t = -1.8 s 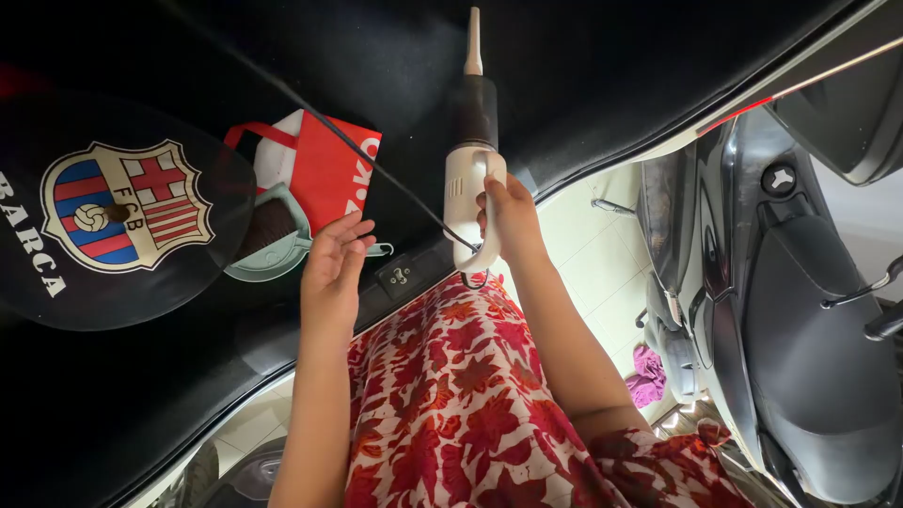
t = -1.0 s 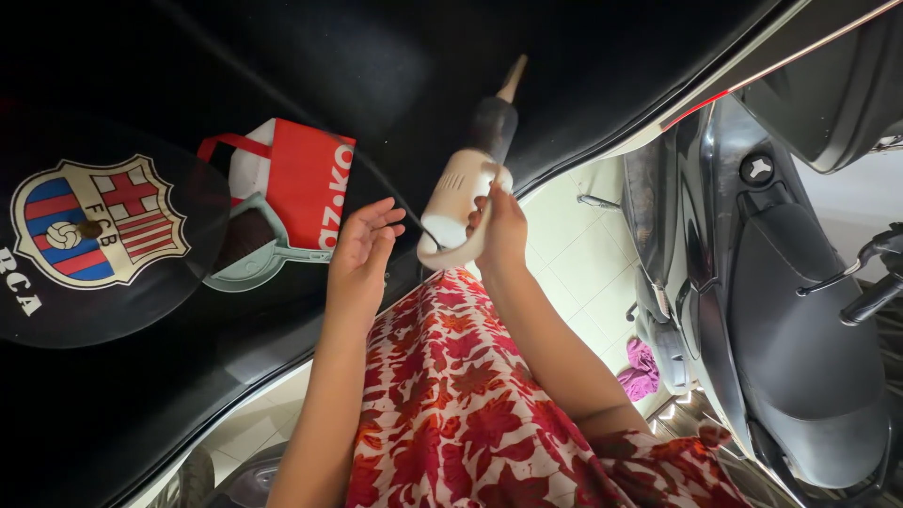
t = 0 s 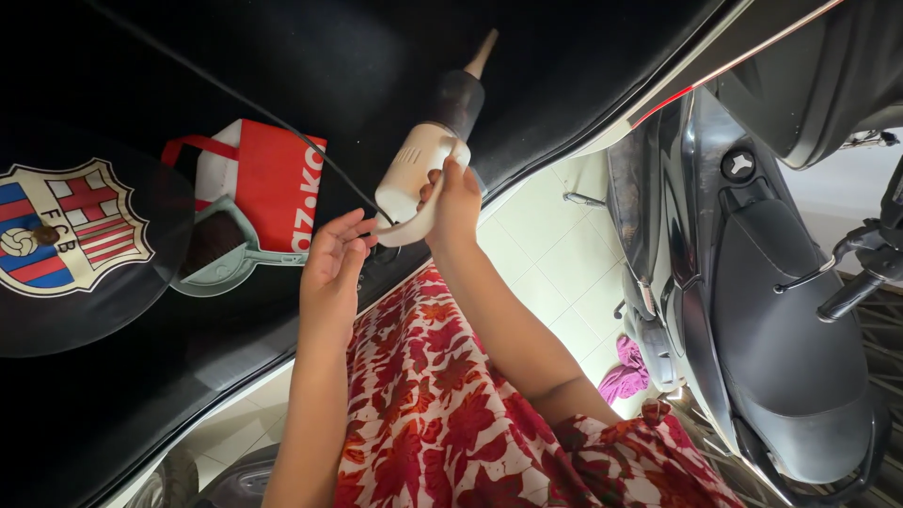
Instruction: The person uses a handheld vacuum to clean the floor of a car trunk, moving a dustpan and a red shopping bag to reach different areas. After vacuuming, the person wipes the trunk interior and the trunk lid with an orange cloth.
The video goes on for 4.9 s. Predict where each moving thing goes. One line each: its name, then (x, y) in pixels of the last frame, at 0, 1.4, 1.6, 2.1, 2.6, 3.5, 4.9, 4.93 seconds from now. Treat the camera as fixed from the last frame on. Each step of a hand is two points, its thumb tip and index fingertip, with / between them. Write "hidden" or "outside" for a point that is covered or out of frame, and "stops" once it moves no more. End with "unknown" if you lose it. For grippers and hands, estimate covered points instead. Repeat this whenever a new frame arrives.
white and black handheld vacuum: (439, 138) (360, 203) (388, 198) (439, 239) (420, 209) (330, 109) (297, 69) (288, 68)
left hand: (361, 239)/(362, 214) (276, 257)/(273, 231) (282, 260)/(280, 234) (292, 262)/(295, 243) (292, 265)/(294, 247) (273, 260)/(277, 244) stops
right hand: (452, 159)/(442, 162) (370, 232)/(369, 236) (408, 224)/(409, 226) (471, 247)/(469, 246) (438, 243)/(445, 231) (347, 154)/(351, 117) (329, 127)/(316, 91) (327, 128)/(315, 91)

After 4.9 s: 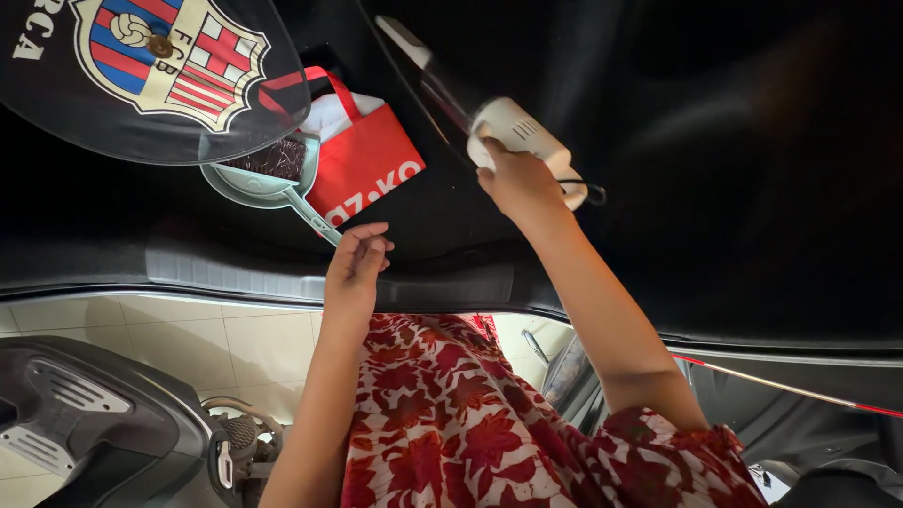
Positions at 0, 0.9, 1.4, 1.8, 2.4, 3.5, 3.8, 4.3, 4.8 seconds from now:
white and black handheld vacuum: (491, 116) (513, 129) (505, 129) (497, 126) (485, 152) (454, 107) (461, 125) (473, 139) (474, 125)
left hand: (380, 242)/(386, 230) (369, 250)/(376, 235) (371, 249)/(378, 237) (363, 251)/(369, 237) (353, 252)/(359, 238) (351, 254)/(356, 239) (347, 251)/(354, 237) stops
right hand: (484, 175)/(490, 142) (506, 187)/(516, 154) (502, 192)/(507, 155) (493, 188)/(496, 152) (491, 219)/(491, 181) (464, 176)/(458, 139) (466, 193)/(461, 152) (483, 210)/(480, 170) (473, 190)/(476, 151)

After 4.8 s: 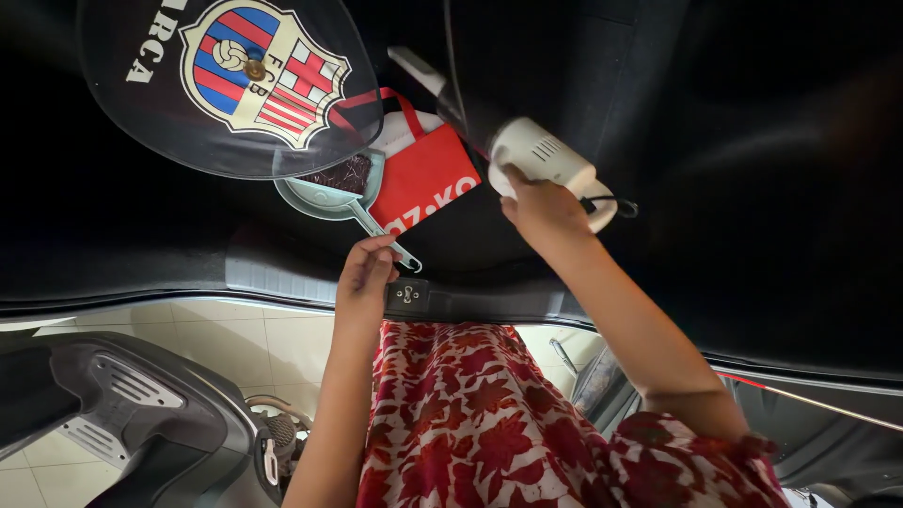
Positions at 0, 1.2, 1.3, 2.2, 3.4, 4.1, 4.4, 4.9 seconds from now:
white and black handheld vacuum: (508, 138) (513, 39) (526, 50) (477, 23) (508, 35) (569, 129) (504, 151) (484, 147)
left hand: (386, 252)/(395, 240) (381, 260)/(390, 248) (378, 259)/(387, 247) (370, 264)/(379, 251) (370, 266)/(377, 252) (390, 271)/(399, 257) (392, 273)/(400, 259) (394, 278)/(401, 264)
right hand: (507, 201)/(510, 164) (497, 94)/(504, 57) (512, 109)/(520, 75) (468, 78)/(472, 34) (499, 82)/(512, 50) (567, 163)/(585, 146) (514, 188)/(527, 163) (485, 202)/(491, 172)

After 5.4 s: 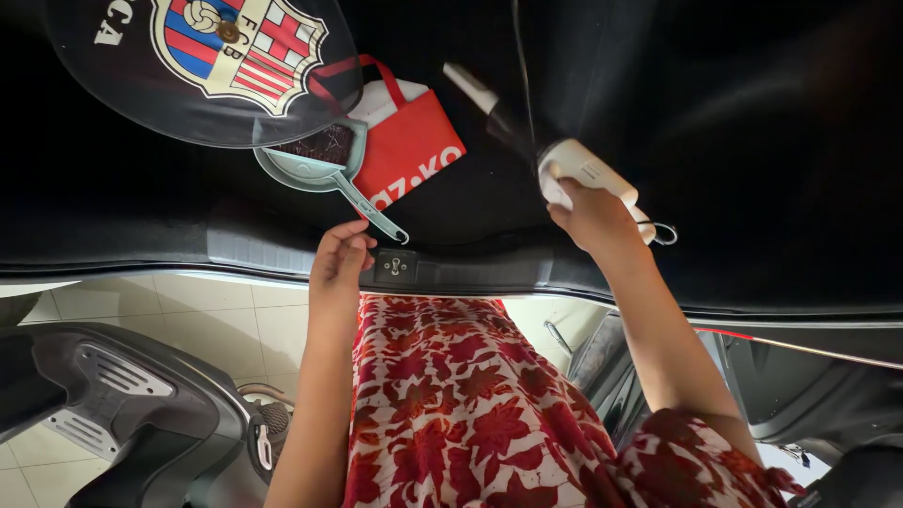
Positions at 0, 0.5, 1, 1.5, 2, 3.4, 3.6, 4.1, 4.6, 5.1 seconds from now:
white and black handheld vacuum: (556, 158) (580, 193) (608, 201) (568, 191) (520, 135) (466, 106) (468, 127) (525, 139) (619, 174) (543, 149)
round black Barca sunshade: (220, 34) (220, 34) (220, 34) (220, 34) (220, 34) (220, 34) (164, 12) (328, 23) (584, 28) (549, 6)
left hand: (359, 240)/(366, 226) (368, 236)/(376, 222) (375, 237)/(381, 224) (375, 239)/(382, 227) (368, 240)/(374, 228) (273, 168)/(275, 176) (267, 154)/(257, 169) (316, 157)/(309, 143) (476, 100)/(452, 89) (413, 134)/(397, 120)
right hand: (551, 208)/(561, 184) (581, 241)/(581, 207) (627, 251)/(626, 225) (584, 231)/(582, 203) (529, 173)/(530, 145) (483, 155)/(495, 131) (499, 177)/(503, 161) (548, 200)/(552, 181) (626, 233)/(627, 221) (561, 199)/(574, 178)

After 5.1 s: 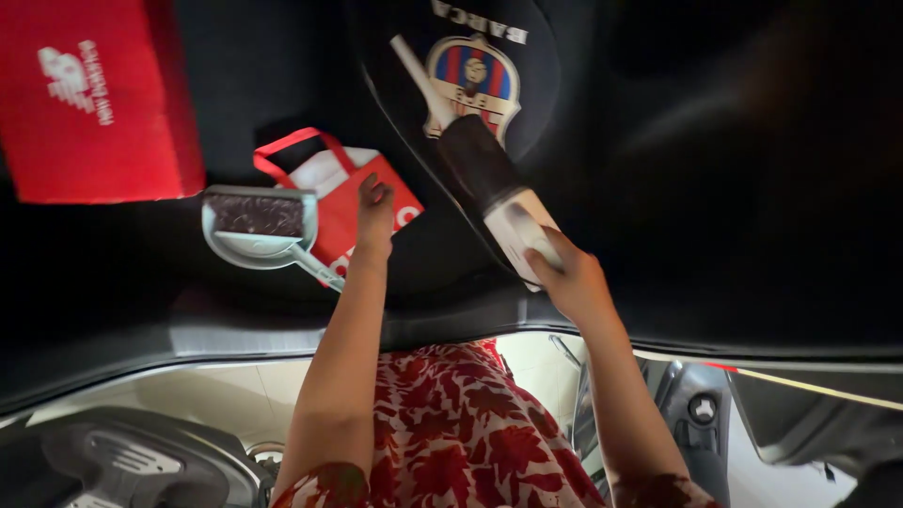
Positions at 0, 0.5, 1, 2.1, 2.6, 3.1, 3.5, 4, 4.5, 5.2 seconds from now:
white and black handheld vacuum: (505, 203) (387, 105) (378, 105) (348, 56) (299, 44) (253, 14) outside (320, 66) (289, 66) (262, 96)
red New Balance shoebox: (96, 87) (96, 87) (96, 87) (39, 41) (71, 71) (172, 180) (182, 175) (157, 173) (182, 243) (164, 305)
left hand: (389, 190)/(374, 178) (253, 212)/(234, 214) (215, 183)/(220, 179) (96, 164)/(181, 164) (100, 218)/(170, 183) (188, 301)/(232, 281) (200, 281)/(240, 261) (173, 282)/(200, 249) (230, 339)/(190, 335) (268, 369)/(190, 405)
right hand: (527, 252)/(542, 228) (389, 154)/(404, 126) (380, 165)/(393, 129) (366, 120)/(381, 78) (320, 117)/(332, 79) (265, 76)/(276, 33) (263, 52)/(281, 18) (349, 129)/(360, 100) (322, 126)/(329, 91) (294, 137)/(297, 104)

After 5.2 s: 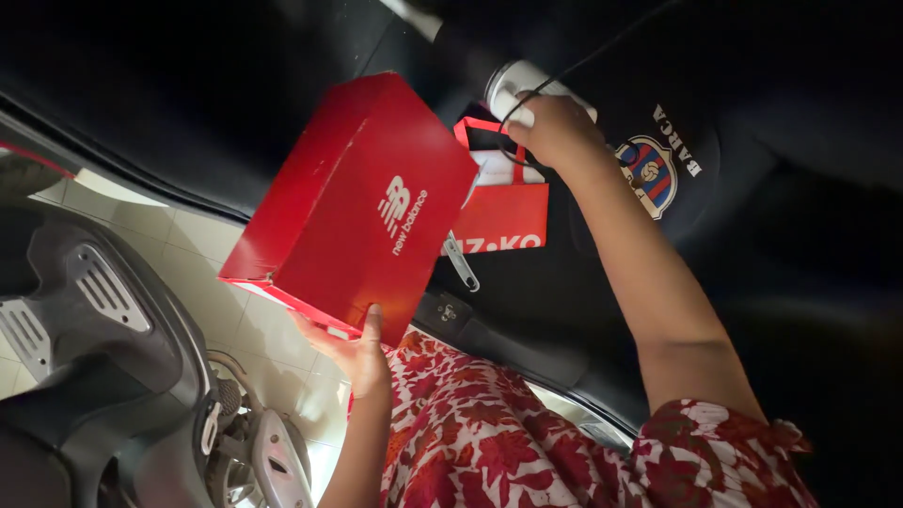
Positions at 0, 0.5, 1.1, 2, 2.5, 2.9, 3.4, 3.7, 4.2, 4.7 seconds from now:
white and black handheld vacuum: (504, 82) (477, 90) (526, 137) (553, 120) (608, 219) (615, 226) (622, 250) (583, 194) (557, 192) (524, 168)
red New Balance shoebox: (358, 209) (355, 208) (353, 209) (365, 189) (456, 40) outside stops
left hand: (377, 306)/(292, 304) (372, 295)/(295, 300) (360, 297)/(287, 298) (345, 285)/(295, 274) (388, 83)/(336, 55) (409, 20)/(382, 57) (448, 49)/(438, 23) (399, 182)/(391, 161) (377, 249)/(373, 229) (378, 252)/(376, 233)
right hand: (510, 127)/(520, 102) (482, 133)/(493, 104) (525, 181)/(535, 156) (538, 157)/(556, 133) (612, 261)/(628, 248) (620, 273)/(632, 262) (629, 309)/(647, 283) (580, 249)/(595, 222) (554, 235)/(573, 207) (515, 206)/(531, 186)

